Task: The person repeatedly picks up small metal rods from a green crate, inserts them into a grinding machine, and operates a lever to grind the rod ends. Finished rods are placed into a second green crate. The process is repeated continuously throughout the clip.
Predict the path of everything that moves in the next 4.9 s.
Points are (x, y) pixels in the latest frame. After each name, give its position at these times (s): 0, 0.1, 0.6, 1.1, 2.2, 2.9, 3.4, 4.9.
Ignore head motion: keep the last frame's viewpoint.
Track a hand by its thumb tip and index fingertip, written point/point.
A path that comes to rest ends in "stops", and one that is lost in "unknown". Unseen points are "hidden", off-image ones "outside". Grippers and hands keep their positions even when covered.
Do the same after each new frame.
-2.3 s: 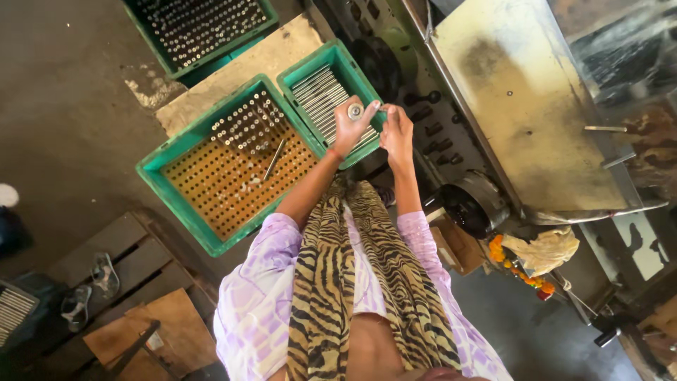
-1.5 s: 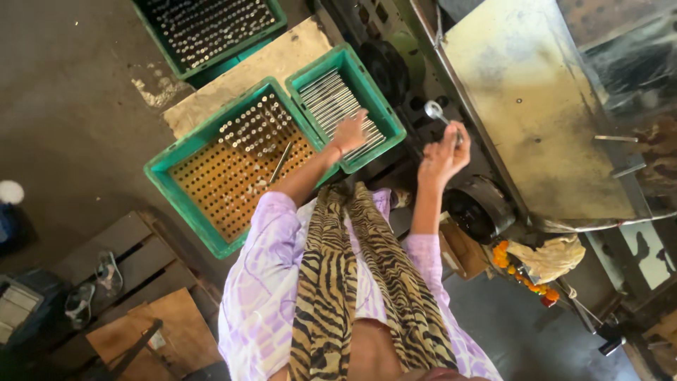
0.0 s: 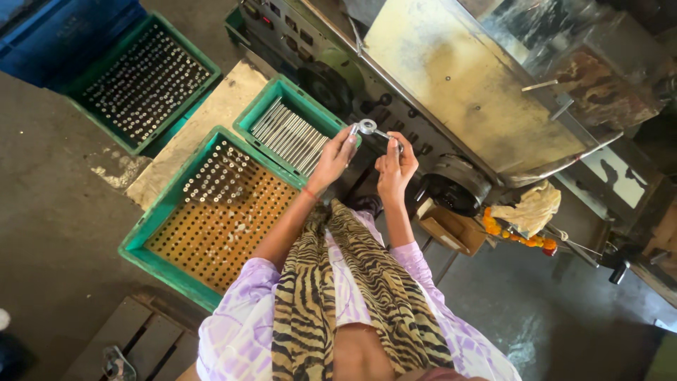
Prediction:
metal ring clamp with screw handle: (371, 128) (370, 129) (365, 166) (369, 145) (393, 170) (377, 172) (275, 158) outside
steel rod: (352, 132) (355, 135) (360, 168) (359, 143) (384, 170) (371, 176) (291, 178) outside
left hand: (357, 137)/(363, 122) (359, 143)/(358, 114) (362, 182)/(369, 159) (372, 141)/(371, 144) (399, 172)/(397, 166) (381, 174)/(379, 174) (267, 145)/(272, 160) outside
right hand: (393, 140)/(389, 134) (391, 142)/(387, 136) (382, 155)/(376, 167) (384, 155)/(389, 155) (408, 207)/(409, 209) (392, 192)/(391, 198) (407, 196)/(408, 201) outside

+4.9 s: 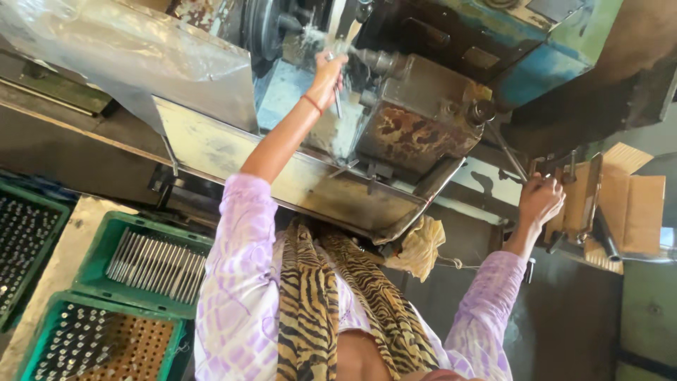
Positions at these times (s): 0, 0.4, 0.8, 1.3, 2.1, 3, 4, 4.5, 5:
metal ring clamp with screw handle: (329, 56) (323, 48) (317, 41) (322, 40) (321, 18) (315, 23) (305, 20) (296, 25) (296, 25)
metal ring clamp with screw handle: hidden hidden hidden (306, 20) (315, 12) (302, 21) (294, 21) (296, 12) (247, 127)
steel rod: (336, 97) (337, 85) (333, 81) (333, 75) (348, 41) (336, 43) (330, 37) (330, 42) (330, 42)
steel rod: hidden hidden (330, 30) (328, 28) (337, 28) (325, 35) (318, 31) (322, 27) (245, 133)
long steel machine lever: (509, 153) (509, 147) (506, 145) (504, 147) (506, 143) (508, 144) (506, 151) (515, 166) (515, 166)
left hand: (351, 48)/(340, 47) (341, 19)/(335, 24) (336, 21)/(321, 19) (334, 17)/(323, 8) (349, 3)/outside (329, 10)/(312, 7) (325, 5)/(303, 5) outside (266, 135)/(260, 148)
right hand: (541, 169)/(546, 174) (546, 159)/(537, 179) (547, 156)/(536, 177) (544, 159)/(531, 182) (550, 151)/(538, 169) (550, 150)/(539, 169) (532, 161)/(523, 174) (521, 213)/(514, 218) (402, 273)/(395, 273)

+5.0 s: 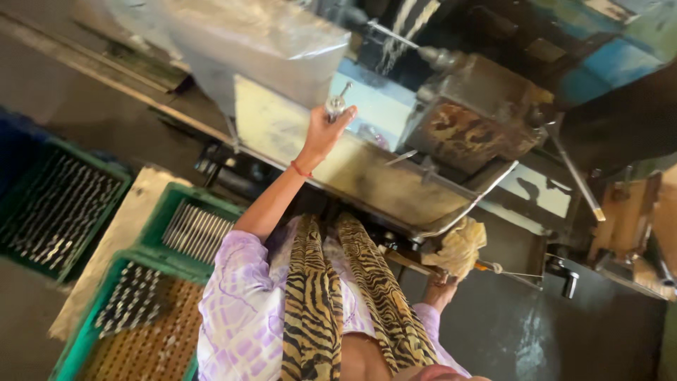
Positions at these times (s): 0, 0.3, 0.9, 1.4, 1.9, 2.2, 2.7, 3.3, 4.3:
metal ring clamp with screw handle: (337, 103) (251, 184) (131, 261) (99, 290) (161, 251) (223, 268) (226, 288) (220, 300) (228, 307)
steel rod: (334, 109) (226, 195) (127, 262) (101, 288) (98, 283) hidden hidden hidden hidden
steel rod: hidden hidden hidden hidden hidden hidden hidden (177, 325) (155, 319)
left hand: (354, 112)/(346, 124) (262, 187)/(245, 176) (138, 242)/(143, 262) (104, 269)/(118, 280) (121, 282)/(100, 260) (90, 338)/(77, 332) (84, 348)/(88, 350) (90, 350)/(91, 351) (92, 350)/(91, 350)
right hand: (454, 264)/(445, 264) (367, 239)/(362, 240) (159, 249)/(159, 259) (114, 285)/(116, 279) (176, 260)/(183, 249) (234, 275)/(239, 269) (236, 296)/(241, 287) (229, 306)/(232, 298) (236, 313)/(240, 305)

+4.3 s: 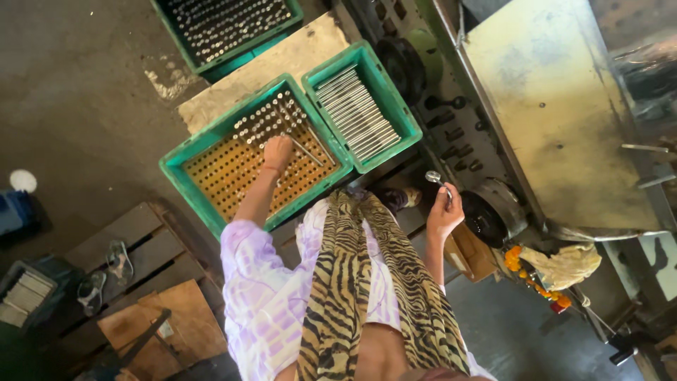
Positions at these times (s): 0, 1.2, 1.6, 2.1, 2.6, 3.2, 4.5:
metal ring clamp with screw handle: (436, 179) (429, 195) (436, 198) (454, 175) (436, 197) (468, 183) outside
steel rod: hidden hidden (297, 154) (444, 169) (435, 199) (463, 180) outside
left hand: (293, 141)/(291, 141) (298, 147)/(296, 147) (297, 145)/(289, 145) (444, 181)/(456, 162) (433, 212)/(445, 198) (485, 197)/(477, 189) outside
right hand: (443, 187)/(446, 184) (434, 205)/(438, 201) (440, 208)/(445, 204) (466, 194)/(467, 187) (456, 195)/(442, 207) (483, 206)/(484, 201) outside

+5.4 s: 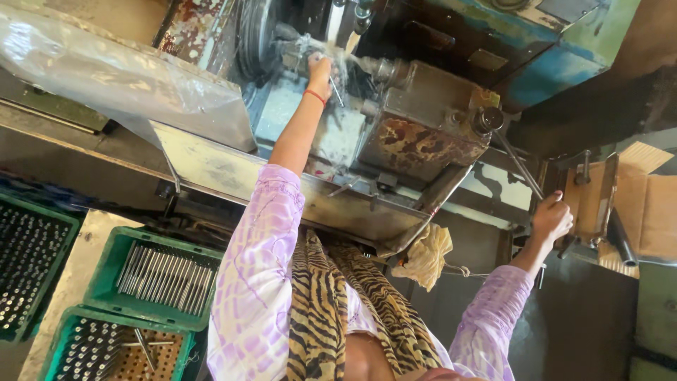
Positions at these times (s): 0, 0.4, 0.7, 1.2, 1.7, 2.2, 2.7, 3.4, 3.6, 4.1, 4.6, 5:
metal ring clamp with screw handle: hidden (303, 39) (314, 41) (309, 43) (302, 45) (294, 43) (285, 40) (153, 251) (129, 286) (98, 337) (78, 331) (144, 304)
metal ring clamp with screw handle: (317, 56) (322, 50) (326, 46) (320, 39) (312, 38) (304, 36) hidden hidden hidden hidden hidden hidden
steel rod: (330, 51) (326, 54) (333, 62) (334, 57) (327, 57) (321, 52) (301, 74) (151, 253) (126, 286) (88, 346) (80, 330) (61, 326)
steel rod: (335, 91) (337, 82) (341, 77) (346, 57) (336, 55) (330, 49) (333, 56) (333, 56) (333, 56) hidden hidden hidden
long steel machine lever: (518, 164) (515, 168) (520, 164) (522, 163) (522, 163) (524, 167) (524, 180) stops
left hand: (335, 46)/(325, 35) (333, 41)/(319, 32) (345, 36)/(334, 34) (345, 36)/(327, 27) (338, 39)/(314, 31) (331, 31)/(303, 23) (310, 43)/(305, 59) (166, 247)/(152, 248) (141, 269)/(140, 287) (95, 330)/(88, 343) (77, 323)/(91, 322) (79, 337)/(59, 319)
right hand: (563, 181)/(552, 202) (556, 191)/(544, 209) (567, 185)/(552, 202) (571, 184)/(554, 200) (569, 184)/(552, 199) (550, 193)/(557, 201) (431, 285)/(419, 286) (288, 263)/(286, 263) (175, 283)/(174, 288) (118, 310)/(125, 317) (81, 328)/(88, 315) (161, 312)/(166, 301)

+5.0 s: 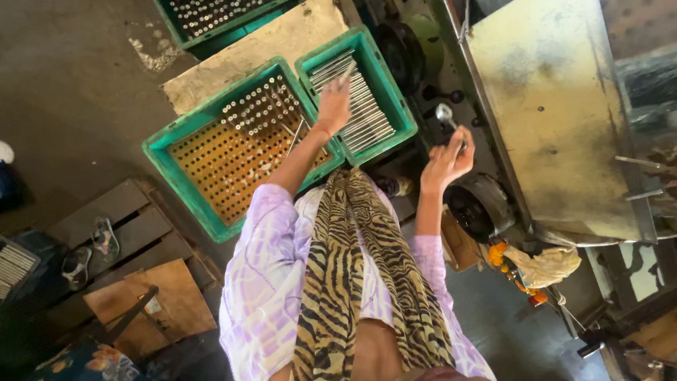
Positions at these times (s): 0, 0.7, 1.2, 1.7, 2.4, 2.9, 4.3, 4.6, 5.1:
metal ring clamp with screw handle: (446, 115) (424, 155) (427, 161) (434, 165) (442, 202) (439, 198) (402, 123) (467, 101) outside
steel rod: (295, 139) (334, 117) (411, 143) (419, 141) (425, 174) (396, 178) (356, 144) (397, 126) (548, 143)
left hand: (349, 95)/(351, 68) (346, 126)/(341, 119) (427, 166)/(432, 149) (445, 175)/(438, 173) (457, 222)/(452, 213) (446, 206)/(443, 203) (409, 116)/(397, 125) (467, 95)/(452, 102) outside
right hand: (460, 133)/(461, 128) (433, 169)/(435, 164) (444, 182)/(442, 173) (450, 185)/(443, 188) (457, 224)/(459, 215) (439, 222)/(426, 223) (563, 266)/(564, 266) (565, 268)/(567, 274) (587, 270)/(576, 277)

